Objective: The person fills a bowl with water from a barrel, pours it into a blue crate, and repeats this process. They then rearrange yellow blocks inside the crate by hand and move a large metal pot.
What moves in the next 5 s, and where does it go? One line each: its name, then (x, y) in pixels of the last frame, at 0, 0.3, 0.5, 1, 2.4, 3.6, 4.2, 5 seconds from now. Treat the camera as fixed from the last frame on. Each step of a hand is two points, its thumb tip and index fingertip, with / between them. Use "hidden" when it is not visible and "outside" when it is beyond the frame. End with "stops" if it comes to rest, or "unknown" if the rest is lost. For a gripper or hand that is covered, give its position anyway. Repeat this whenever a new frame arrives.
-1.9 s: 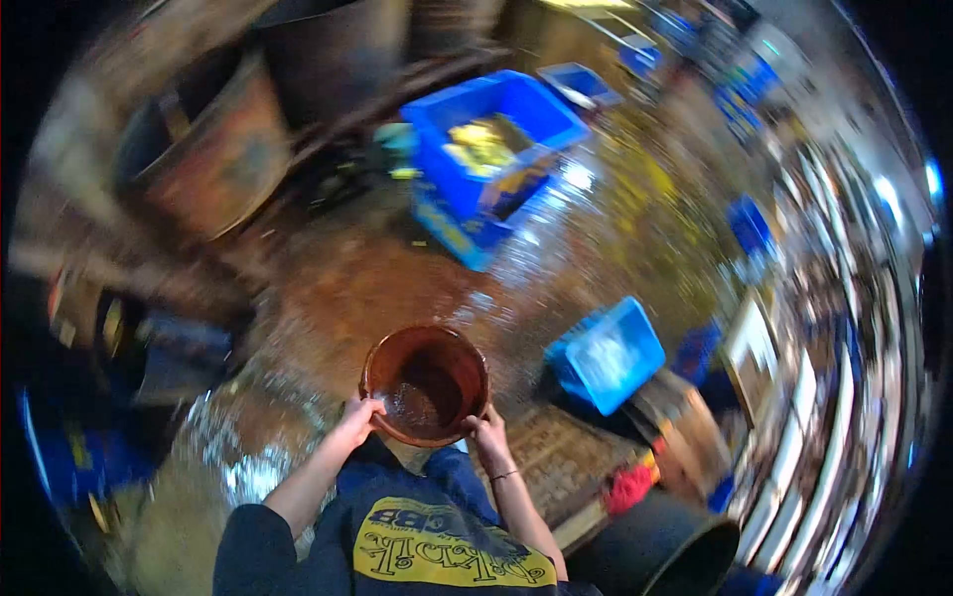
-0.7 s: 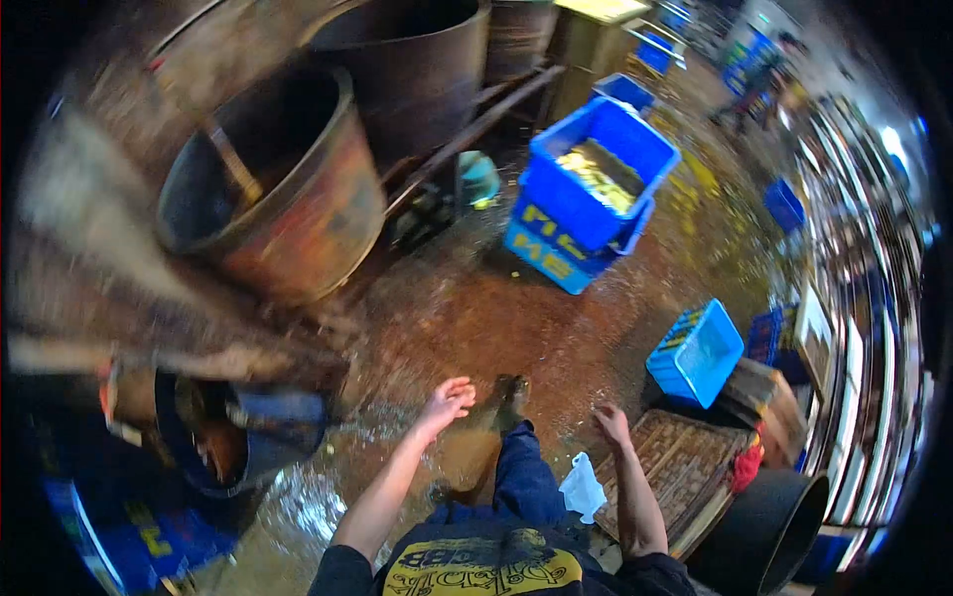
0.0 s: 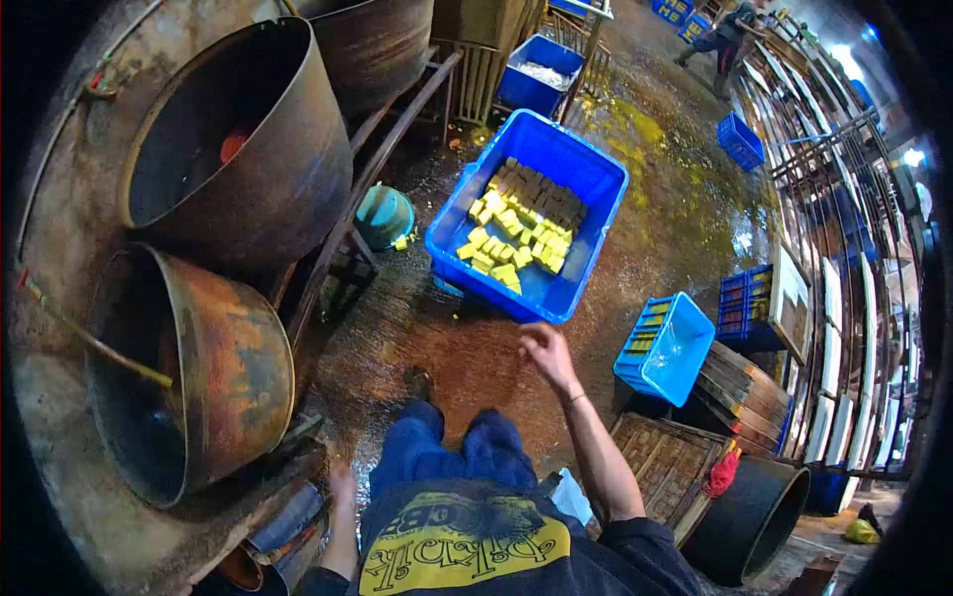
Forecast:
broken yellow block: hidden hidden hidden hidden (652, 385) (645, 411) (630, 399) (664, 348)
left hand: (350, 463)/(345, 459) (279, 209)/(258, 187) (262, 129)/(243, 117) (268, 141)/(240, 136) (481, 244)/(465, 237) (478, 240)/(474, 235) (485, 242)/(482, 238) (484, 231)/(480, 229)
right hand: (523, 335)/(521, 327) (511, 249)/(510, 242) (494, 253)/(492, 244) (469, 235)/(465, 228) (644, 287)/(641, 288) (682, 356)/(680, 354) (677, 356)/(675, 348) (603, 263)/(605, 267)

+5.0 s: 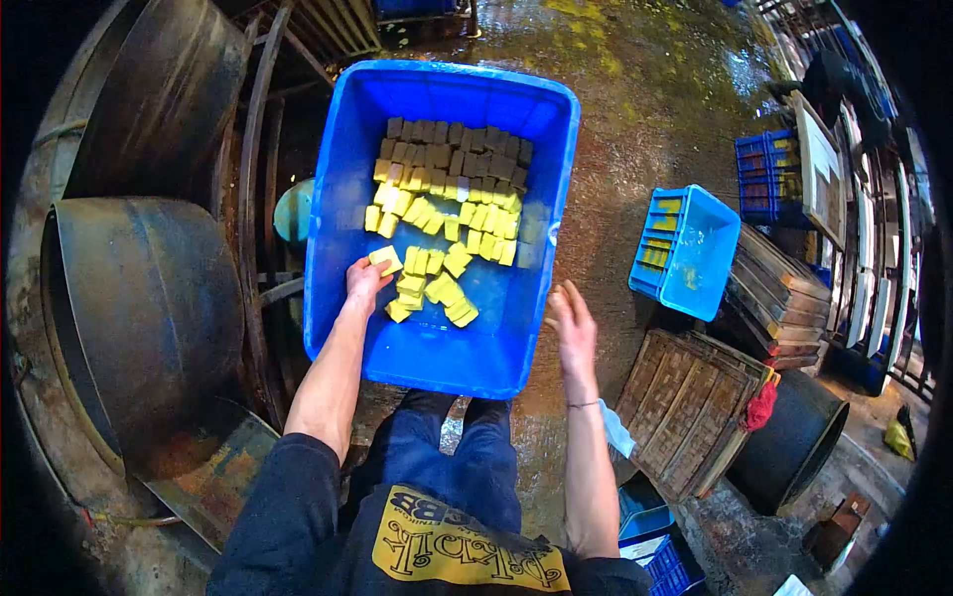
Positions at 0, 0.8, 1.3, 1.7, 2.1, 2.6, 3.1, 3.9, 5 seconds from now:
yellow block: (384, 261) (399, 233) (407, 250) (407, 253) (404, 255) (414, 249) (407, 241) stops
left hand: (390, 258)/(386, 252) (400, 234)/(378, 231) (396, 236)/(394, 238) (414, 257)/(396, 252) (408, 260)/(396, 251) (417, 272)/(406, 247) (418, 250)/(402, 248) (433, 246)/(432, 247) (456, 258)/(447, 261)
right hand: (559, 295)/(569, 279) (524, 287)/(527, 288) stops

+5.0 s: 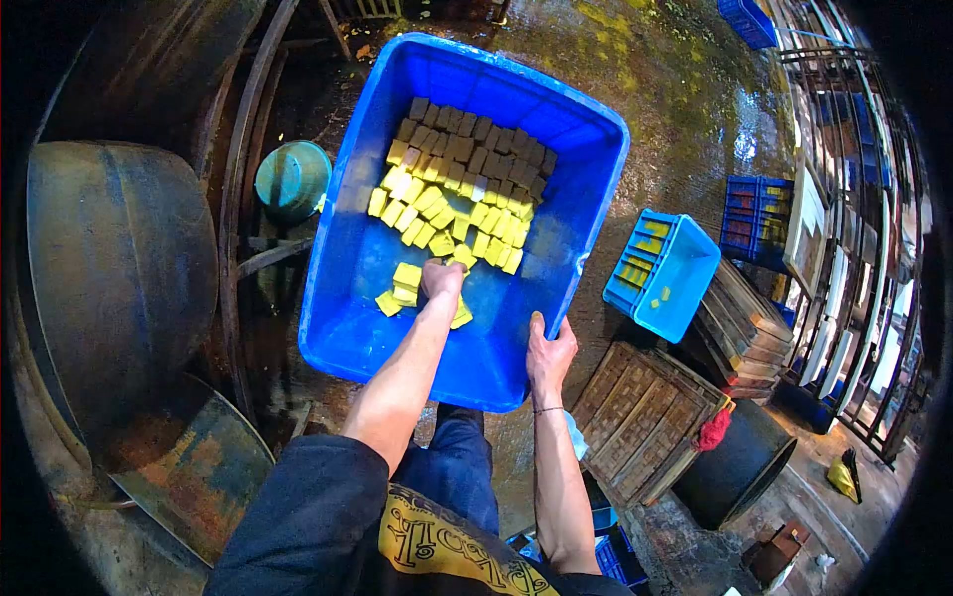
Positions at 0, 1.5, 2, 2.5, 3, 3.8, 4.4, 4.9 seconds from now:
left hand: (463, 260)/(451, 261) (432, 222)/(435, 223) (437, 220)/(441, 225) (439, 218)/(440, 220) (433, 221)/(437, 226) (439, 225)/(431, 237) (454, 221)/(434, 231) (455, 218)/(426, 246)
right hand: (540, 312)/(541, 312) (466, 227)/(473, 229) (462, 212)/(477, 205) (453, 250)/(476, 267) (452, 246)/(478, 252) (466, 241)/(463, 242) (465, 231)/(465, 245) (469, 233)/(472, 241)

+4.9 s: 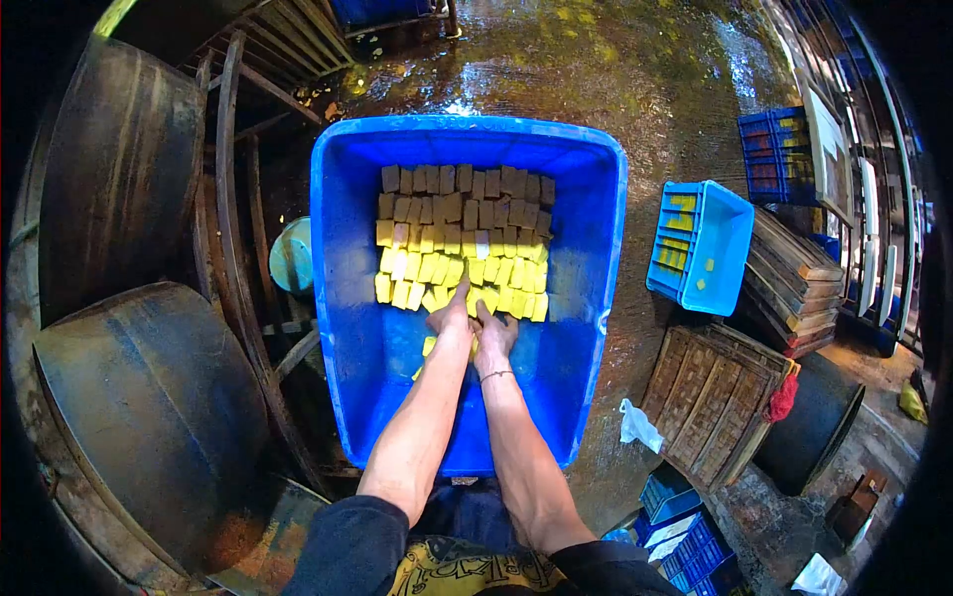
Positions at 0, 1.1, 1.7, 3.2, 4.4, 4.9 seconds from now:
handful of yellow blocks: hidden hidden hidden (460, 346) (441, 343) (444, 352)
left hand: (465, 280)/(447, 312) (441, 289)/(439, 295) (440, 294)/(432, 296) (411, 295)/(419, 286) (422, 323)/(437, 316) (423, 365)/(415, 360)
right hand: (483, 295)/(489, 301) (457, 288)/(473, 294) (450, 298)/(467, 284) (485, 326)/(496, 318) (448, 350)/(466, 320) (442, 353)/(455, 337)

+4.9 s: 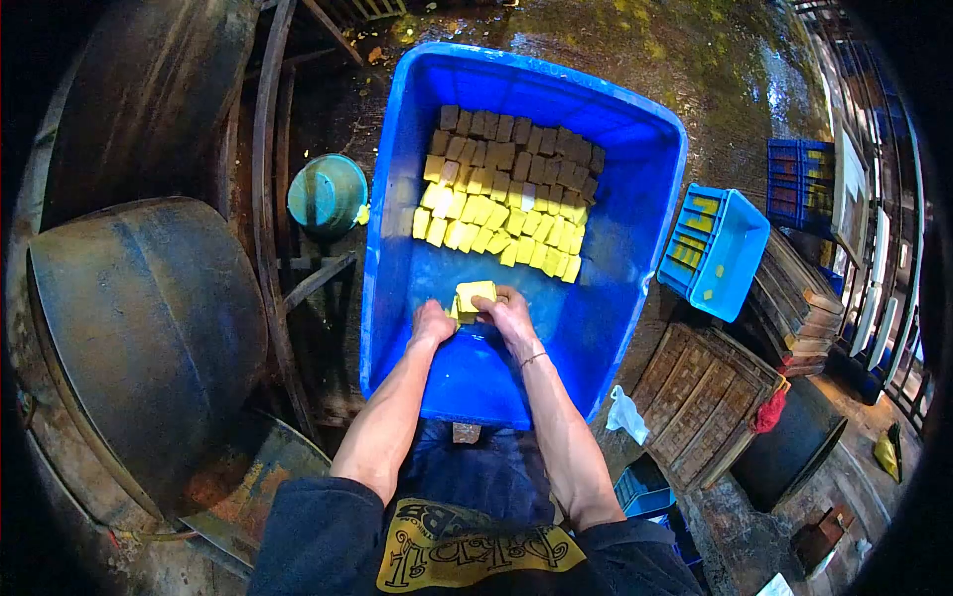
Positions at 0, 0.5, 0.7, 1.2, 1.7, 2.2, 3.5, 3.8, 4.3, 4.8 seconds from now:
handful of yellow blocks: (475, 297) (455, 270) (465, 267) (454, 262) stops
yellow block: (453, 310) (432, 290) (429, 271) (430, 258) (418, 255) stops
yellow block: hidden (508, 303) (508, 303) (508, 303) (508, 303) (481, 275) (482, 288) (480, 265) stops
yellow block: hidden (518, 326) (518, 326) (518, 326) (518, 326) (518, 326) (518, 326) (518, 326) (501, 325) (511, 291)
left hand: (446, 310)/(438, 304) (441, 293)/(424, 284) (435, 272)/(419, 264) (432, 262)/(434, 268) (425, 243)/(439, 241) (423, 246)/(438, 247) (427, 248)/(457, 260) (433, 251)/(461, 269) (435, 247)/(469, 261) (437, 249)/(471, 262)
right hand: (474, 296)/(486, 284) (450, 272)/(473, 256) (452, 270)/(480, 252) (453, 268)/(452, 255) (463, 276)/(468, 262) (477, 276)/(496, 269) (476, 292)/(491, 283) (478, 272)/(489, 254) (503, 334)/(512, 305) (499, 302)/(521, 282)

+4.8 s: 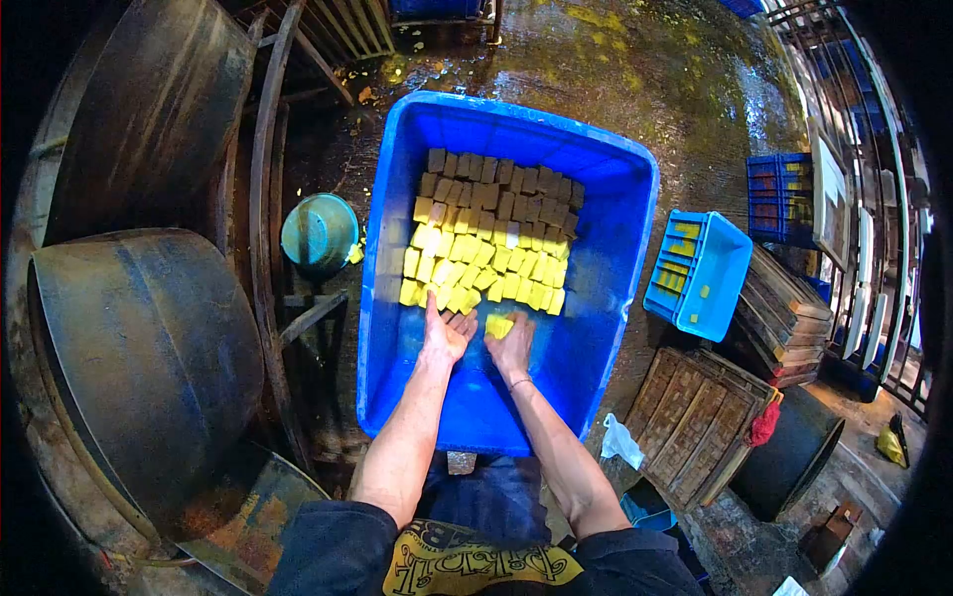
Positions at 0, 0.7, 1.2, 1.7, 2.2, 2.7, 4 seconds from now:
large rusty metal pot: (246, 514) (246, 514) (246, 514) (246, 514) (246, 514) (246, 514) outside
left hand: (427, 287)/(460, 298) (479, 306)/(485, 305) (479, 312)/(484, 309) (406, 455)/(397, 424) (351, 546)/(352, 535) outside outside
right hand: (487, 336)/(508, 316) (503, 311)/(510, 304) (503, 312)/(499, 308) (554, 385)/(549, 365) (658, 414)/(665, 388) (396, 516)/(397, 497) (212, 568)/(192, 550)

